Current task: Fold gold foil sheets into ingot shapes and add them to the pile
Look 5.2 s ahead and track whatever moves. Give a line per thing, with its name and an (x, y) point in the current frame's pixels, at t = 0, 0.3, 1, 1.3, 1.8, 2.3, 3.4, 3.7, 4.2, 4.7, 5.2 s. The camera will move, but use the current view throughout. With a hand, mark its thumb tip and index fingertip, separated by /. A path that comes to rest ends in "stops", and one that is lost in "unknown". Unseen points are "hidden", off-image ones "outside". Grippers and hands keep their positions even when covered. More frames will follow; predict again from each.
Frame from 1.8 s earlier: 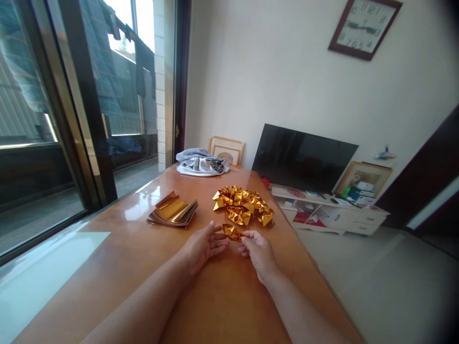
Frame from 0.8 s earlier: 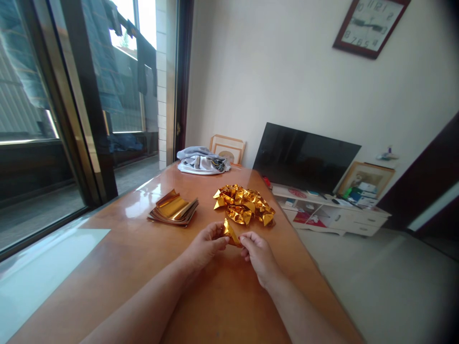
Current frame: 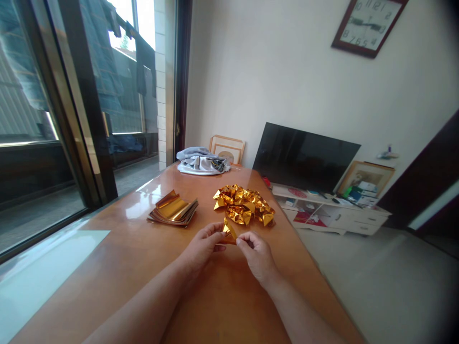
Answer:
left hand: (228, 234)/(230, 227) (227, 233)/(228, 229) (230, 237)/(228, 231) (233, 239)/(232, 232) (233, 238)/(233, 233) (230, 240)/(229, 228) (223, 242)/(225, 243) (224, 241)/(226, 241) (225, 240)/(227, 243) stops
right hand: (239, 240)/(238, 243) (240, 238)/(238, 243) (238, 240)/(236, 245) (238, 240)/(237, 245) (238, 240)/(239, 246) (240, 242)/(238, 246) (239, 244)/(238, 245) (239, 244)/(238, 244) (241, 244)/(239, 240) (249, 234)/(248, 237) (247, 232)/(244, 245)

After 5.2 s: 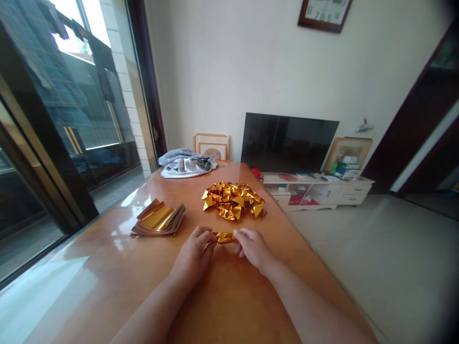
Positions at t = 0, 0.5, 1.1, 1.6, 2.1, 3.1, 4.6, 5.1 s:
left hand: (215, 243)/(217, 245) (215, 239)/(211, 240) (218, 240)/(214, 240) (212, 237)/(213, 237) (212, 238)/(211, 238) (211, 241)/(215, 231) (212, 242)/(210, 241) (211, 241)/(208, 241)
right hand: (235, 229)/(234, 243) (235, 228)/(231, 235) (229, 234)/(228, 239) (235, 226)/(233, 240) (233, 233)/(231, 236) (226, 235)/(228, 231) (228, 236)/(232, 235) (229, 237)/(232, 235)

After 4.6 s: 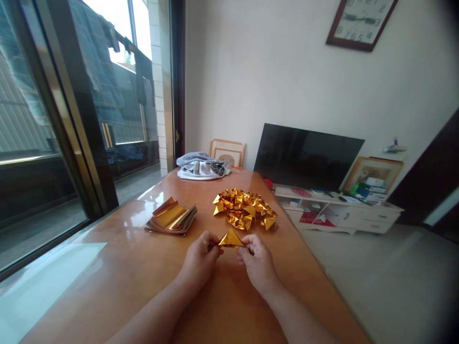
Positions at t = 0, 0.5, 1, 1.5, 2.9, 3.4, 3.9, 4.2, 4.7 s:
folded gold foil ingot: (231, 239) (231, 239) (231, 239) (227, 244) (218, 255) (218, 254) (219, 249) stops
right hand: (238, 245)/(242, 245) (239, 246)/(242, 245) (239, 246)/(243, 245) (242, 243)/(244, 246) (233, 262)/(228, 263) (232, 260)/(226, 264) (233, 256)/(225, 257) stops

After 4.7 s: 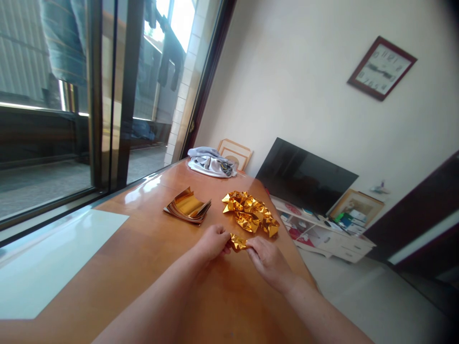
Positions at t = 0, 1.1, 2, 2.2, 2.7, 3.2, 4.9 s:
folded gold foil ingot: (238, 243) (242, 235) (243, 235) (242, 234) (242, 220) (234, 208) (221, 215)
left hand: (231, 238)/(230, 239) (246, 244)/(240, 229) (243, 243)/(242, 227) (242, 237)/(239, 227) (219, 214)/(215, 211) (209, 208)/(205, 207) (199, 214)/(198, 215)
right hand: (251, 249)/(246, 251) (253, 242)/(249, 240) (252, 246)/(252, 241) (251, 246)/(251, 246) (252, 218)/(250, 222) (245, 206)/(243, 208) (255, 250)/(254, 258)

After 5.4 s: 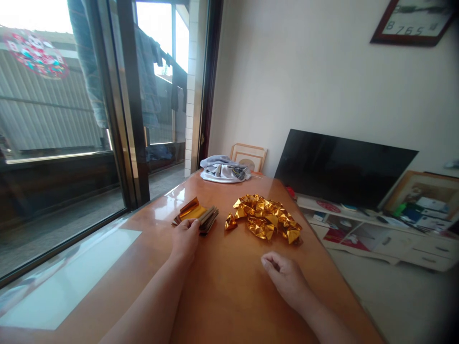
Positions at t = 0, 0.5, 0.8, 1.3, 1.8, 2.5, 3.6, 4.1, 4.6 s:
gold foil sheet with white back: (198, 214) (200, 215) (200, 213) (206, 208) (247, 251) (256, 273) (254, 266) (254, 264) (258, 259)
right hand: (266, 262)/(265, 269) (267, 262)/(265, 270) (267, 262)/(264, 269) (268, 265)/(265, 269) (271, 264)/(268, 269) (278, 258)/(277, 265) (274, 261)/(268, 246) (274, 258)/(270, 243) (279, 248)/(276, 250)

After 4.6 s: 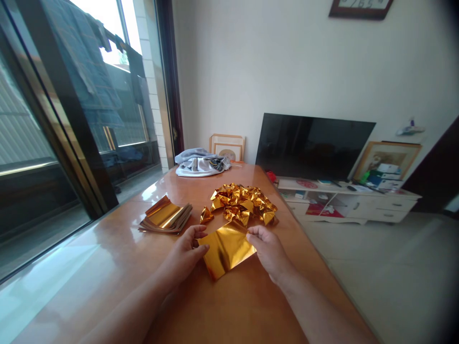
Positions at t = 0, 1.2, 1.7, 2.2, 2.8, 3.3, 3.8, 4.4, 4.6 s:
gold foil sheet with white back: (227, 249) (224, 259) (228, 249) (222, 252) stops
left hand: (211, 244)/(207, 230) (210, 244)/(209, 242) (213, 271)/(216, 274) (210, 274)/(212, 276) (211, 268)/(208, 277) (208, 265)/(205, 274) (208, 266)/(202, 273) (207, 268)/(202, 272) (207, 262)/(201, 273)
right hand: (247, 235)/(246, 236) (234, 282)/(228, 286) (233, 270)/(228, 271) (240, 275)/(238, 276) (238, 265)/(243, 272) stops

